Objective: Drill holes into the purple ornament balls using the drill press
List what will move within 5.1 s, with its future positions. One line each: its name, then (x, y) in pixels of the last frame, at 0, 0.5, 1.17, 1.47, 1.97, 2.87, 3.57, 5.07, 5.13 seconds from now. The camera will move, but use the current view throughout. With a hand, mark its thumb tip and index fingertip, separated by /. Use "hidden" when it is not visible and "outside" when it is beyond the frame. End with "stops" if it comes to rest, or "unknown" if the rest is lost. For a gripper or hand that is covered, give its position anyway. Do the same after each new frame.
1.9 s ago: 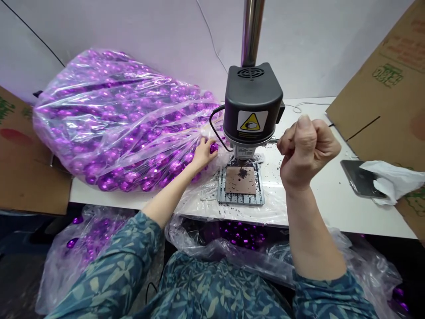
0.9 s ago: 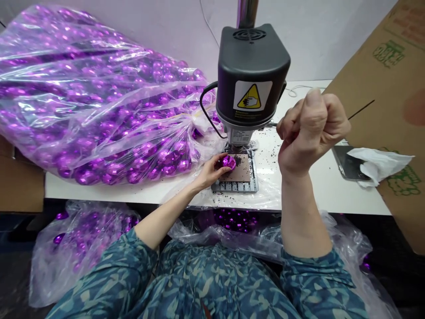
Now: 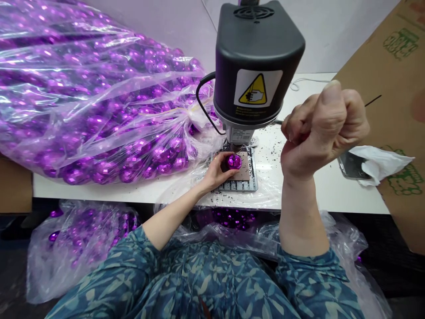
metal drill press lever: (279, 122) (277, 127) (274, 130) (277, 121) (279, 111) (282, 115) (280, 116) (276, 125) (276, 125)
purple ornament ball: (234, 162) (234, 162) (234, 161) (233, 162) (229, 223) hidden hidden hidden hidden
purple ornament ball: hidden hidden hidden hidden hidden hidden (223, 156) (234, 162) (235, 162)
left hand: (239, 171)/(233, 155) (239, 171)/(233, 155) (239, 171)/(233, 155) (240, 169)/(233, 154) (231, 210)/(231, 191) (203, 138)/(203, 131) (218, 149)/(221, 151) (238, 169)/(233, 156) (238, 169)/(233, 156)
right hand: (335, 87)/(312, 133) (311, 126)/(302, 154) (287, 152)/(293, 167) (323, 76)/(309, 128) (334, 5)/(324, 89) (337, 34)/(320, 95) (350, 34)/(316, 99) (321, 108)/(306, 149) (319, 115)/(307, 151)

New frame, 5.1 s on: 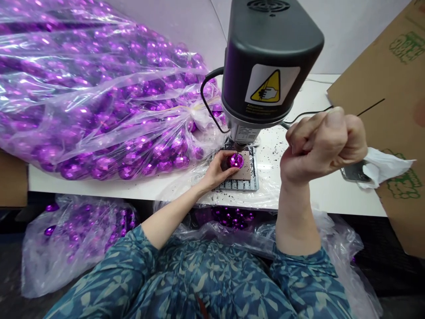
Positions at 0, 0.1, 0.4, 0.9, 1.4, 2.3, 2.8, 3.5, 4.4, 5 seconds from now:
metal drill press lever: (286, 125) (286, 125) (284, 129) (280, 135) (290, 117) (292, 116) (289, 119) (289, 120) (286, 124) (283, 130)
purple ornament ball: (236, 161) (237, 161) (237, 161) (236, 162) (240, 213) hidden hidden hidden hidden hidden
purple ornament ball: hidden hidden hidden hidden hidden hidden (222, 149) (233, 157) (237, 161) (236, 161)
left hand: (240, 169)/(235, 155) (240, 169)/(235, 155) (240, 169)/(235, 155) (241, 169)/(235, 155) (245, 224)/(245, 207) (201, 128)/(201, 127) (217, 143)/(221, 143) (236, 165)/(227, 153) (240, 169)/(234, 155) (240, 169)/(234, 155)
right hand: (337, 109)/(315, 151) (334, 117)/(315, 153) (313, 138)/(313, 160) (293, 154)/(294, 171) (357, 35)/(328, 102) (364, 46)/(329, 111) (358, 48)/(332, 110) (357, 61)/(329, 116) (338, 107)/(312, 148) (305, 146)/(299, 164)

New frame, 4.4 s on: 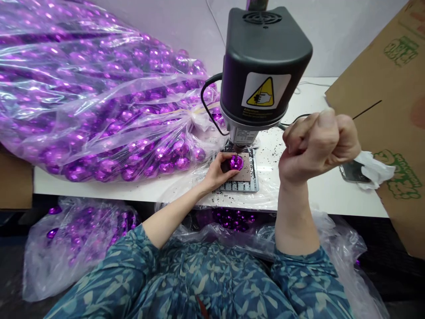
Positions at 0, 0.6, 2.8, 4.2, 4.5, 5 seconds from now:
purple ornament ball: hidden hidden hidden (223, 156) (229, 157) (235, 161)
left hand: (239, 171)/(233, 157) (240, 171)/(234, 157) (217, 144)/(216, 137) (224, 155)/(219, 149) (232, 162)/(223, 154) (237, 171)/(234, 156)
right hand: (327, 110)/(307, 149) (300, 147)/(295, 164) (344, 65)/(314, 121) (351, 73)/(315, 124) (347, 78)/(316, 126) (342, 83)/(314, 127)

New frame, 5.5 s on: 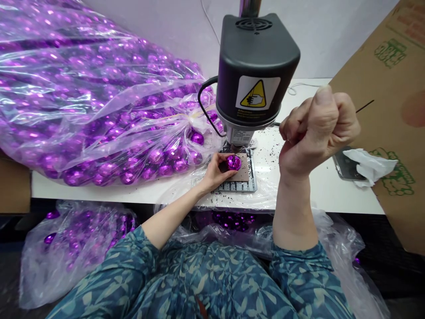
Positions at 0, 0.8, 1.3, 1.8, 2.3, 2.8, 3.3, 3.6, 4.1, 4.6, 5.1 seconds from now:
metal drill press lever: (276, 124) (274, 130) (273, 134) (278, 120) (279, 119) (278, 121) (278, 122) (278, 122) (276, 125) (275, 129) (273, 135)
purple ornament ball: (234, 163) (234, 163) (233, 163) (241, 217) hidden hidden hidden hidden hidden hidden hidden
purple ornament ball: (197, 138) (197, 138) (197, 138) (197, 138) (199, 136) (213, 154) (226, 159) (231, 162) stops
left hand: (238, 171)/(225, 161) (239, 171)/(224, 162) (239, 171)/(224, 162) (242, 231)/(242, 218) (205, 141)/(201, 135) (207, 148)/(213, 149) (227, 162)/(222, 152) (232, 169)/(227, 155) (237, 171)/(232, 156) stops
right hand: (326, 90)/(306, 130) (299, 135)/(295, 158) (285, 152)/(286, 169) (332, 45)/(313, 106) (327, 59)/(312, 111) (330, 64)/(311, 115) (332, 61)/(311, 115) (337, 63)/(312, 115) (325, 95)/(305, 137) (300, 135)/(294, 157) (287, 151)/(288, 167)

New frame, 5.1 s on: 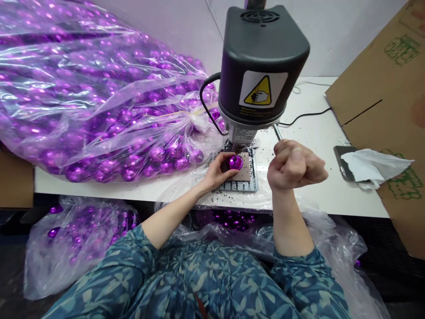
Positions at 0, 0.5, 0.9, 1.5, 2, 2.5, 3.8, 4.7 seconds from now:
metal drill press lever: (277, 133) (286, 110) (288, 107) (288, 107) (287, 107) (286, 113) (287, 116) (280, 126)
purple ornament ball: (236, 162) (232, 187) (229, 227) hidden hidden hidden hidden hidden
purple ornament ball: hidden hidden hidden (208, 126) (214, 148) (221, 166) (236, 161) (236, 162)
left hand: (239, 170)/(234, 155) (243, 199)/(238, 180) (206, 147)/(211, 146) (206, 130)/(209, 125) (207, 141)/(212, 139) (214, 159)/(226, 153) (240, 170)/(233, 155) (241, 170)/(233, 156)
right hand: (292, 150)/(292, 167) (328, 23)/(331, 74) (337, 19)/(329, 81) (339, 22)/(325, 82) (339, 9)/(332, 79) outside/(330, 84) unknown

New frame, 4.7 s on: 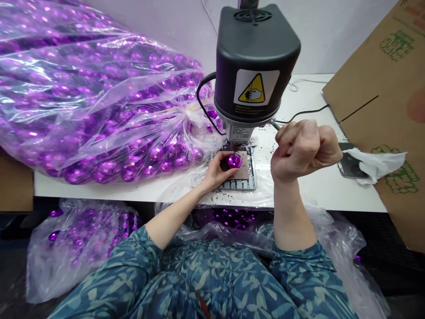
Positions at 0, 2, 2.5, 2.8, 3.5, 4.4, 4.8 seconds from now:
metal drill press lever: (275, 125) (280, 113) (278, 116) (278, 116) (276, 119) (273, 128) (275, 127)
purple ornament ball: hidden hidden (223, 158) (230, 160) (234, 161) stops
right hand: (306, 123)/(299, 151) (332, 43)/(314, 101) (338, 42)/(314, 99) (348, 39)/(312, 100) (327, 75)/(307, 123) (292, 145)/(290, 160) (300, 128)/(294, 154)

